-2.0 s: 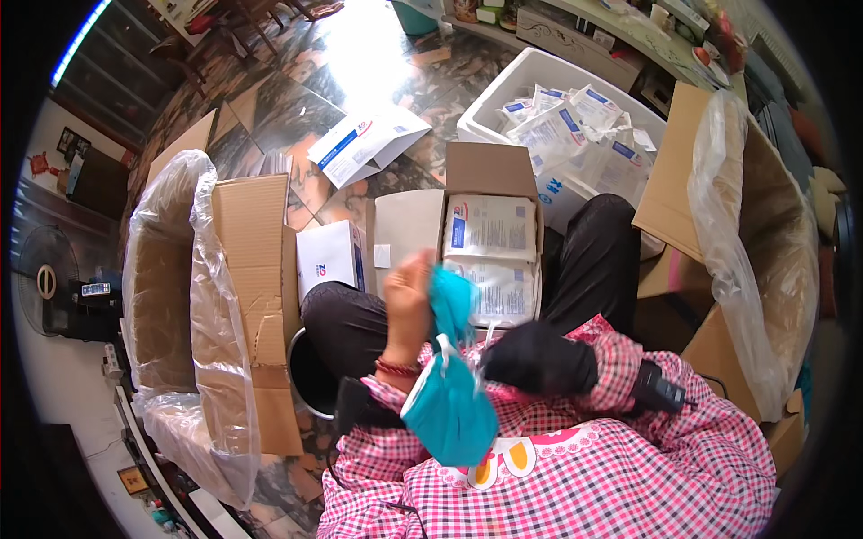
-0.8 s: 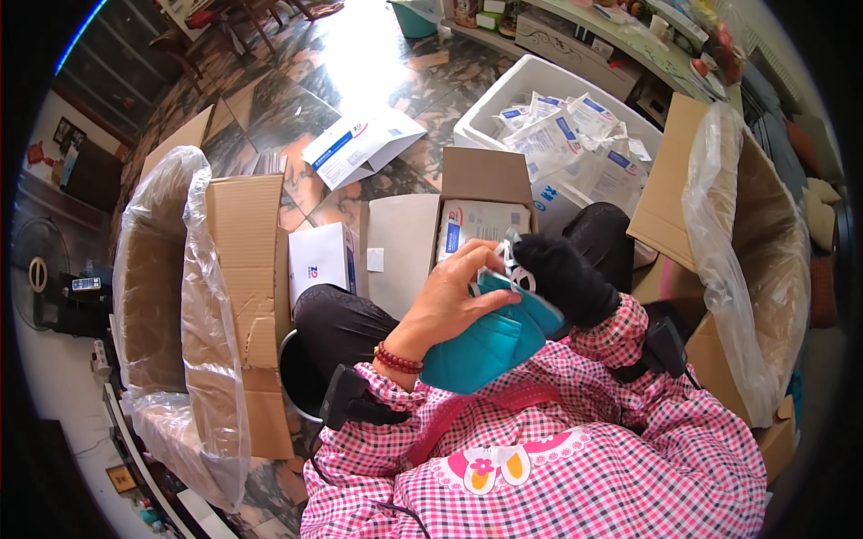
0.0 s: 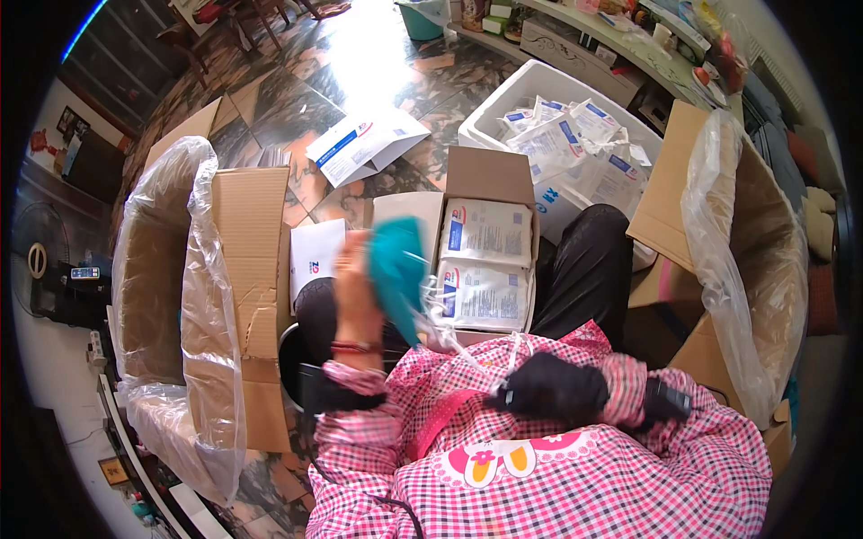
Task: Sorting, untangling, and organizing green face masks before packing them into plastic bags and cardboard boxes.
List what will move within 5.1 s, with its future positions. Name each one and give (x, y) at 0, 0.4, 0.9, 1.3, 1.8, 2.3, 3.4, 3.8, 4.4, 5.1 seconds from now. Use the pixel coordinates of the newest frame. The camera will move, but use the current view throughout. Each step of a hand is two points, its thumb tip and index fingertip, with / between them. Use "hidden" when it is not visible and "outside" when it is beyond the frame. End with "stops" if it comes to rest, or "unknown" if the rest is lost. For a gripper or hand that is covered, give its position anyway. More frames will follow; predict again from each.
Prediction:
stack of teal face masks: (396, 276) (411, 284) (429, 309) (441, 318) (387, 297) (459, 314) (476, 343) (480, 360) (473, 322) (496, 274)
single teal face mask: hidden hidden (451, 239) (472, 254) (389, 221) (484, 254) (502, 289) (507, 292) (473, 208) (470, 213)
bunch of white elastic straps: (483, 371) (678, 268) (553, 284) (517, 235) hidden hidden (437, 249) stops
left hand: (366, 233)/(380, 235) (386, 225)/(402, 234) (403, 230)/(417, 236) (427, 244)/(428, 246) (357, 225)/(377, 230) (450, 243)/(447, 244) (480, 271)/(475, 274) (485, 295)/(478, 300) (471, 252)/(464, 263) (446, 250)/(443, 238)
right hand: (504, 401)/(498, 397) (770, 251)/(761, 206) (566, 234)/(566, 228) (531, 220)/(520, 214) (488, 267)/(494, 244) (507, 236)/(502, 195) (491, 259)/(484, 254) (488, 255)/(483, 256) (480, 185)/(495, 182) (510, 280)/(513, 259)

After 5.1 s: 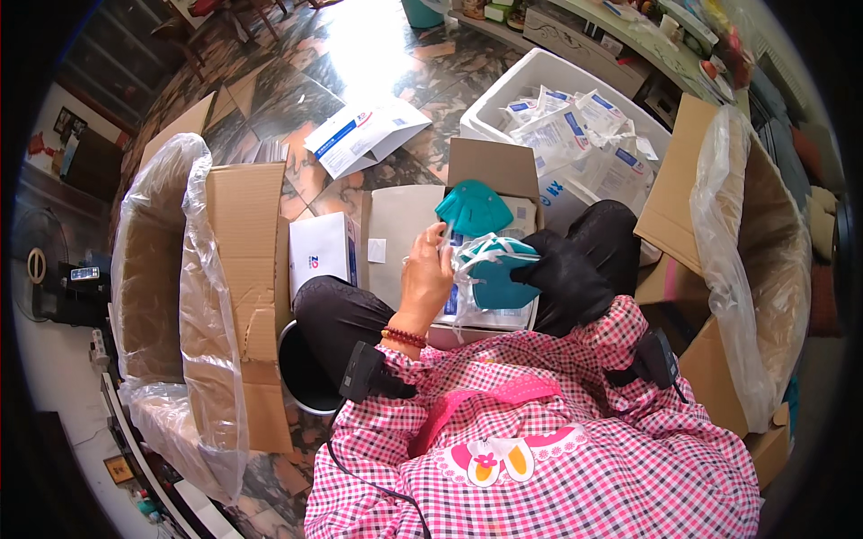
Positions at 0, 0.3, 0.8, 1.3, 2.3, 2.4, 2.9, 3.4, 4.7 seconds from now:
stack of teal face masks: (500, 272) (508, 267) (511, 286) (519, 291) (508, 315) (505, 315) (524, 291) (537, 257) (532, 264)
left hand: (449, 245)/(446, 233) (475, 271)/(464, 252) (495, 292)/(494, 273) (489, 296)/(485, 290) (489, 301)/(486, 296) (488, 301)/(488, 297) (493, 307)/(484, 308) (497, 363)/(491, 364) (456, 268)/(472, 260)
right hand: (515, 279)/(518, 257) (519, 270)/(515, 251) (522, 287)/(519, 266) (530, 290)/(523, 268) (502, 303)/(490, 278) (503, 303)/(492, 283) (517, 261)/(507, 265) (511, 254)/(495, 239) (539, 217)/(521, 243)

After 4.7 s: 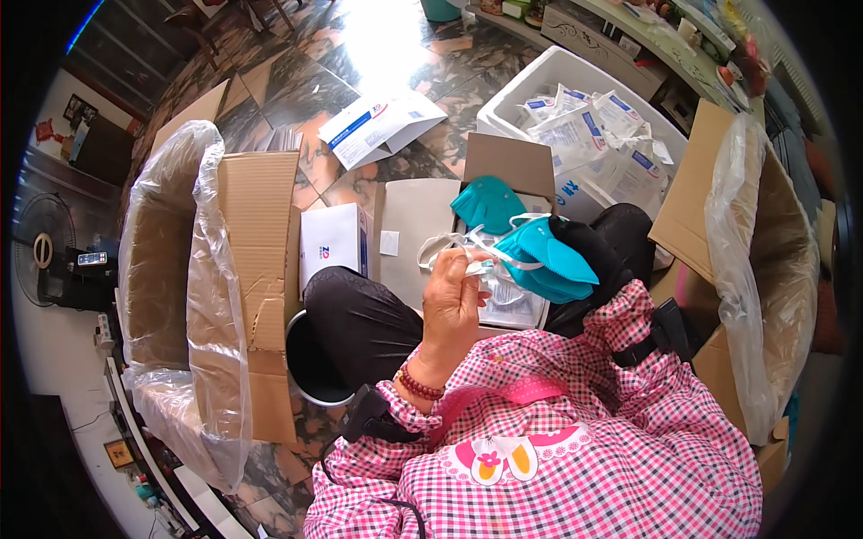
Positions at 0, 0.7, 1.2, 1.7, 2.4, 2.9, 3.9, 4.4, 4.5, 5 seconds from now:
stack of teal face masks: (546, 263) (528, 270) (520, 282) (528, 282) (547, 310) (529, 278) (549, 337) (531, 330) (531, 324) (517, 319)
left hand: (469, 265)/(486, 256) (454, 248)/(479, 264) (463, 265)/(462, 268) (466, 297)/(471, 287) (502, 276)/(510, 257) (491, 324)/(499, 315) (505, 277)/(516, 244) (511, 279)/(513, 259) (503, 281)/(507, 267) (495, 287)/(497, 270)
right hand: (555, 215)/(536, 242) (519, 242)/(509, 245) (517, 249)/(512, 242) (522, 244)/(517, 244) (531, 278)/(528, 275) (519, 256)/(515, 258) (534, 312)/(523, 296) (516, 308)/(516, 285) (516, 307)/(514, 283) (511, 297)/(504, 282)

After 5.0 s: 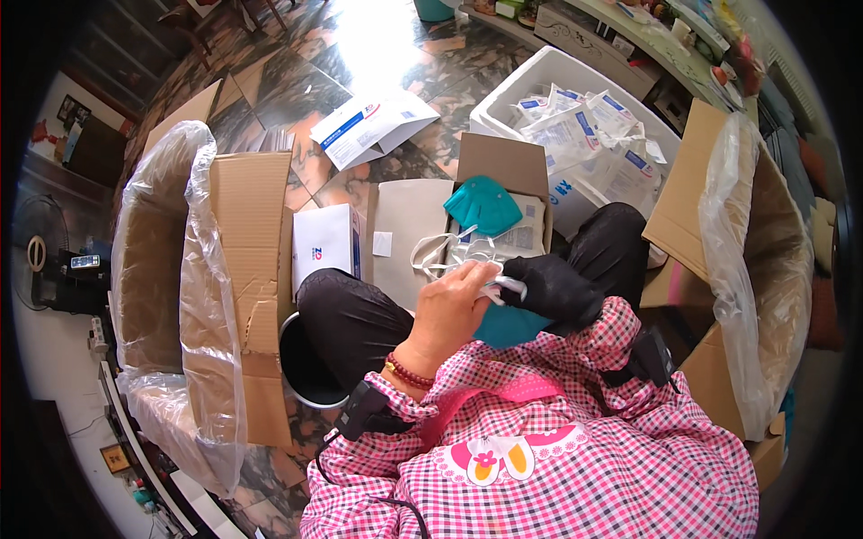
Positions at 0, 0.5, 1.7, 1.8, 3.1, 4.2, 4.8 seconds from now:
stack of teal face masks: (510, 319) (508, 307) (501, 282) (501, 283) (552, 200) (547, 208) (518, 210)
bunch of white elastic straps: (446, 253) (446, 253) (446, 253) (446, 253) (466, 260) (492, 257) (478, 248)
left hand: (487, 288)/(490, 270) (485, 288)/(492, 264) (483, 309)/(489, 294) (464, 290)/(466, 274) (458, 249)/(464, 257) (522, 263)/(527, 263) (493, 266)/(490, 253)
right hand: (504, 297)/(497, 282) (510, 289)/(508, 273) (516, 254)/(508, 243) (517, 265)/(508, 252) (571, 188)/(560, 174) (521, 217)/(518, 189) (513, 210)/(518, 189)

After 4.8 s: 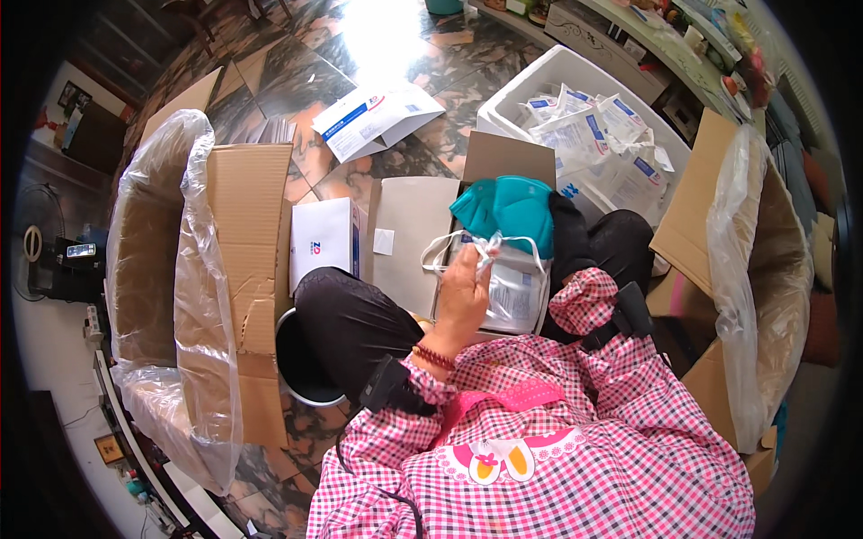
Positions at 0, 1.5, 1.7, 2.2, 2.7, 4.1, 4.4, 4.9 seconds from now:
stack of teal face masks: (520, 213) (202, 244) (137, 288) hidden hidden hidden hidden hidden
bunch of white elastic straps: (480, 252) (438, 263) (448, 249) (527, 220) (823, 247) hidden hidden hidden
teal face masks with white straps: hidden hidden hidden hidden hidden (495, 252) (485, 278) (484, 305)
clear and white mask wrappers: hidden hidden hidden hidden hidden (498, 235) (486, 270) (494, 294)
left hand: (494, 271)/(492, 257) (178, 270)/(163, 267) (122, 316)/(117, 317) (153, 296)/(141, 296) (467, 257)/(469, 231) (484, 232)/(477, 198) (472, 281)/(464, 255) (471, 277)/(464, 269)
right hand: (515, 212)/(521, 191) (457, 290)/(439, 243) (464, 270)/(449, 255) (532, 208)/(521, 206) (833, 262)/(826, 246) (535, 241)/(533, 220) (513, 279)/(515, 253) (484, 288)/(484, 261)

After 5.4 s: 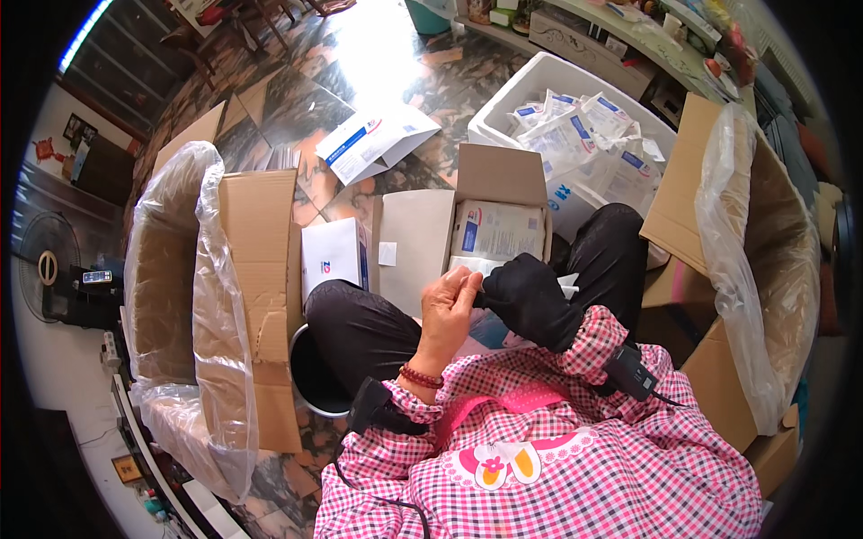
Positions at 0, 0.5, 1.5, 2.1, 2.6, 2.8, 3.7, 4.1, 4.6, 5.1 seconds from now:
teal face masks with white straps: (489, 327) (497, 323) (512, 313) (518, 306) (510, 290) (505, 270) (497, 278) (492, 268) (479, 250) (446, 224)
clear and white mask wrappers: (492, 313) (499, 303) (514, 304) (516, 296) (505, 285) (506, 259) (490, 266) (503, 254) (521, 229) (616, 129)
left hand: (480, 276)/(476, 290) (450, 270)/(447, 279) (510, 313)/(502, 280) (514, 307)/(496, 282) (499, 297)/(494, 285) (482, 284)/(479, 273) (490, 289)/(483, 266) (474, 280)/(473, 266) (453, 263)/(457, 252) (415, 242)/(421, 232)
right hand: (481, 299)/(487, 292) (488, 337)/(496, 332) (502, 280)/(521, 276) (493, 260)/(512, 263) (501, 234)/(520, 198) (525, 229)/(532, 202) (525, 246)/(528, 239) (544, 229)/(551, 228) (556, 212)/(564, 211) (626, 170)/(628, 166)

